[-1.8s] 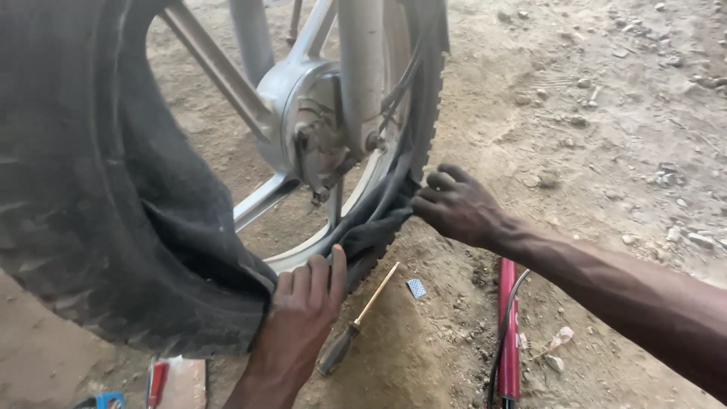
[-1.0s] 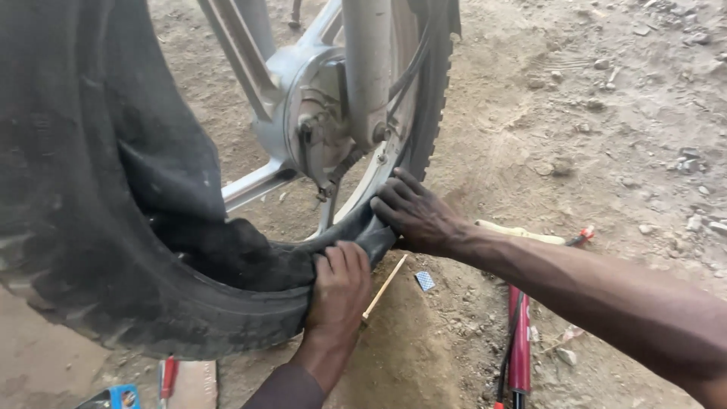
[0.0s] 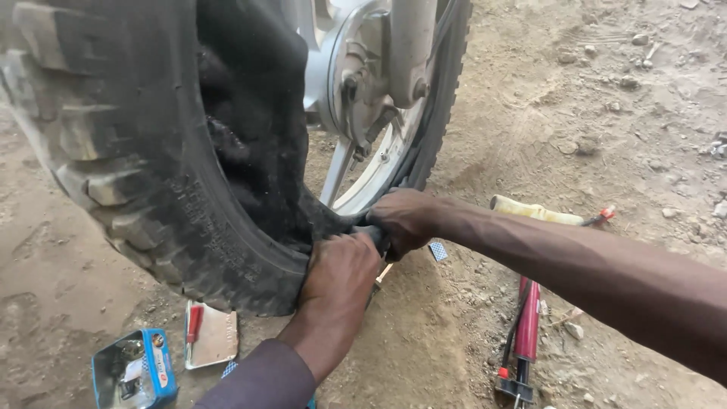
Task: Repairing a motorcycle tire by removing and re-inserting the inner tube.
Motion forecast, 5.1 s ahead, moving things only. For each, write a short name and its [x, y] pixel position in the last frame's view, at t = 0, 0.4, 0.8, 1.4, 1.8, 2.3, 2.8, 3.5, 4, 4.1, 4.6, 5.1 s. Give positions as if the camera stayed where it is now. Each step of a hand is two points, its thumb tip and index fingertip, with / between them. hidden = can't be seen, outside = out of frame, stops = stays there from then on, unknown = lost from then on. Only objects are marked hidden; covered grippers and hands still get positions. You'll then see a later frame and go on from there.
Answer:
motorcycle wheel with knobby black tire: [316, 80] [302, 76] [303, 79] [304, 76] [301, 77] [297, 78] [305, 73] [307, 88] [304, 79] [303, 78] [304, 83] [301, 83]
black rubber inner tube: [273, 170] [251, 166] [256, 172] [263, 175] [267, 167] [253, 163] [243, 105] [233, 170] [252, 202] [255, 205] [250, 203] [256, 200]
left hand: [348, 257]/[352, 259] [328, 260]/[339, 241] [326, 272]/[347, 258] [336, 259]/[349, 246] [364, 255]/[359, 248] [346, 253]/[352, 271] [307, 253]/[298, 152] [303, 264]/[315, 209] [342, 226]/[335, 241] [340, 228]/[341, 246] [336, 234]/[339, 247] [365, 244]/[358, 212]
right hand: [389, 260]/[387, 239] [389, 215]/[382, 186] [413, 203]/[397, 184] [404, 210]/[389, 210] [400, 212]/[406, 211] [376, 239]/[369, 241] [359, 182]/[357, 187] [358, 211]/[371, 216] [386, 175]/[385, 166] [391, 205]/[373, 173] [389, 229]/[383, 203] [374, 226]/[382, 224]

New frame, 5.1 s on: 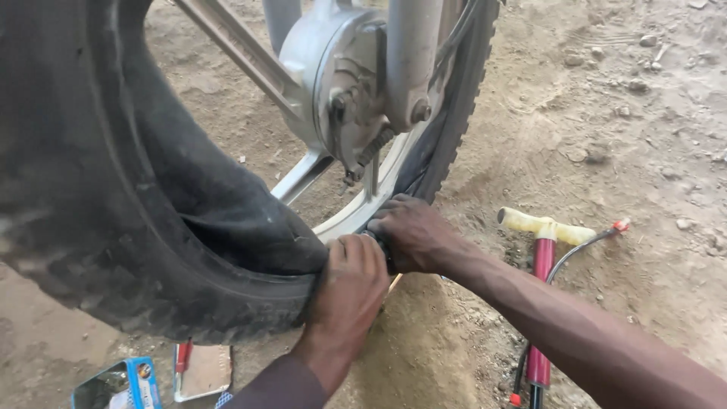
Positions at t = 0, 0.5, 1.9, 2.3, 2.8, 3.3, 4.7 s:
black rubber inner tube: [250, 225] [241, 223] [236, 214] [232, 198] [207, 161] [209, 165] [207, 171]
left hand: [369, 271]/[361, 237] [353, 267]/[360, 270] [384, 254]/[374, 223] [353, 280]/[372, 246] [332, 302]/[326, 289] [343, 311]/[321, 291] [348, 303]/[331, 289]
right hand: [378, 249]/[387, 247] [391, 260]/[384, 214] [381, 276]/[397, 262] [410, 221]/[398, 179] [374, 275]/[363, 236] [383, 271]/[375, 255] [420, 219]/[410, 212]

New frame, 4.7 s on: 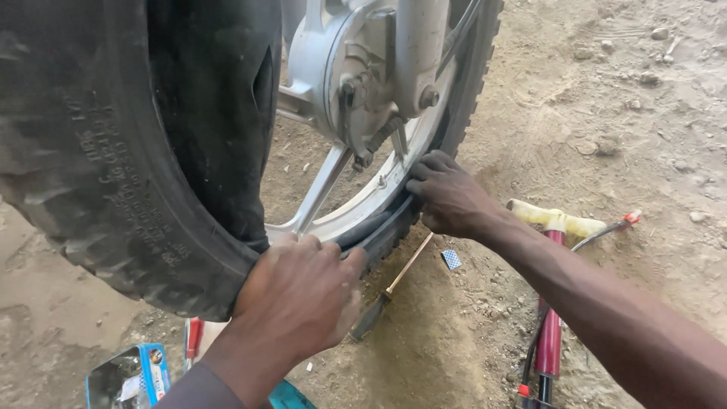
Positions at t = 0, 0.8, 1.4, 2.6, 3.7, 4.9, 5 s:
motorcycle wheel with knobby black tire: [307, 85] [305, 78] [305, 77] [309, 69] [309, 81] stops
black rubber inner tube: [222, 159] [222, 155] [233, 151] [262, 209] [236, 189] [246, 186] [237, 185]
left hand: [358, 286]/[341, 273] [359, 293]/[342, 280] [373, 273]/[361, 248] [332, 287]/[341, 211] [322, 249]/[313, 239] [331, 268]/[331, 245] [333, 260]/[331, 269]
right hand: [429, 209]/[418, 203] [377, 252]/[367, 254] [421, 214]/[398, 205] [387, 244]/[387, 244] [359, 190]/[356, 198] [348, 258]/[343, 250] [354, 261]/[351, 244]

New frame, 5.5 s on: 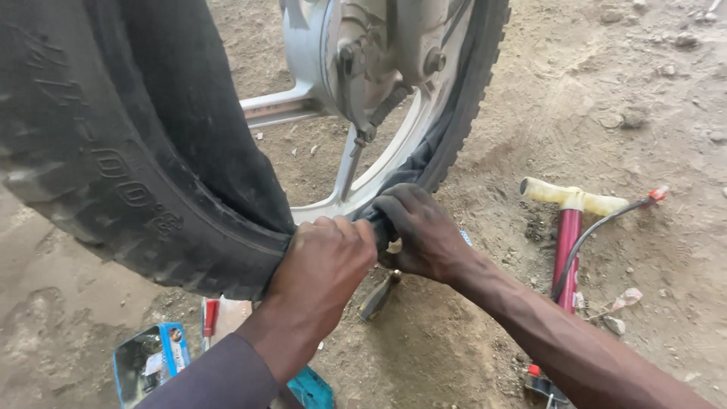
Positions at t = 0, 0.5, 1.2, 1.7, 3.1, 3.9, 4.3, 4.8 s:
black rubber inner tube: [244, 176] [242, 173] [245, 167] [250, 184] [277, 188] [227, 167] stops
left hand: [324, 254]/[339, 252] [322, 262]/[339, 252] [357, 252]/[369, 224] [385, 229]/[386, 208] [376, 256]/[384, 254] [301, 256]/[291, 216] [308, 243]/[301, 229] [320, 230]/[324, 248]
right hand: [380, 255]/[376, 206] [377, 259]/[383, 241] [428, 217]/[409, 162] [415, 194]/[413, 168] [432, 191]/[404, 172] [334, 272]/[333, 228] [343, 269]/[343, 243] [345, 273]/[353, 209]

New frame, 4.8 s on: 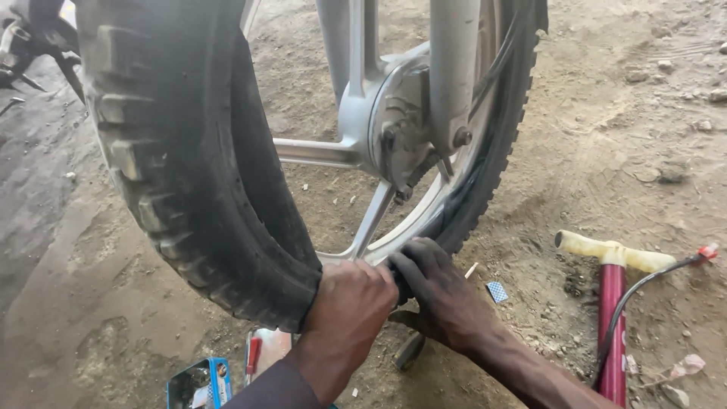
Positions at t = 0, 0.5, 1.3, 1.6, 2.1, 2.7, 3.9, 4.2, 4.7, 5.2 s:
black rubber inner tube: [284, 222] [283, 220] [299, 230] [290, 229] [306, 238] [316, 243] [404, 260] [413, 261] [410, 269] [428, 239]
left hand: [362, 277]/[365, 294] [376, 289]/[388, 298] [438, 306]/[414, 278] [430, 310]/[406, 280] [459, 293]/[432, 280] [387, 313]/[408, 295] [378, 279]/[374, 271] [372, 291]/[378, 285] [405, 299]/[392, 276] [423, 291]/[402, 254]
right hand: [384, 319]/[392, 259] [414, 292]/[413, 278] [439, 249]/[429, 226] [449, 244]/[443, 217] [457, 255]/[452, 249] [382, 326]/[373, 279] [417, 283]/[416, 247] [418, 279]/[418, 244] [412, 282]/[426, 273] [423, 251]/[421, 230]

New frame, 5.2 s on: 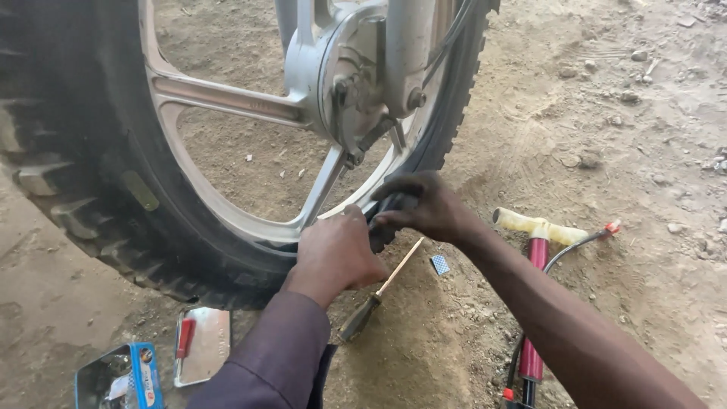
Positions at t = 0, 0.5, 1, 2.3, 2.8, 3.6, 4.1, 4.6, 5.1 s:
black rubber inner tube: [378, 214] [371, 218] [257, 224] [207, 190] [272, 230] [362, 227] [359, 239] [374, 230] [369, 238]
left hand: [372, 264]/[352, 229] [370, 249]/[348, 237] [395, 254]/[380, 257] [258, 288]/[237, 238] [319, 306]/[327, 265] [339, 260]/[344, 251] [329, 277]/[339, 254] [339, 272]/[349, 252] [359, 285]/[349, 248]
right hand: [373, 226]/[372, 205] [397, 226]/[396, 212] [375, 258]/[379, 250] [367, 242]/[361, 233] [322, 288]/[305, 240] [365, 263]/[366, 229] [373, 281]/[370, 248] [407, 231]/[382, 226] [383, 263]/[392, 255]

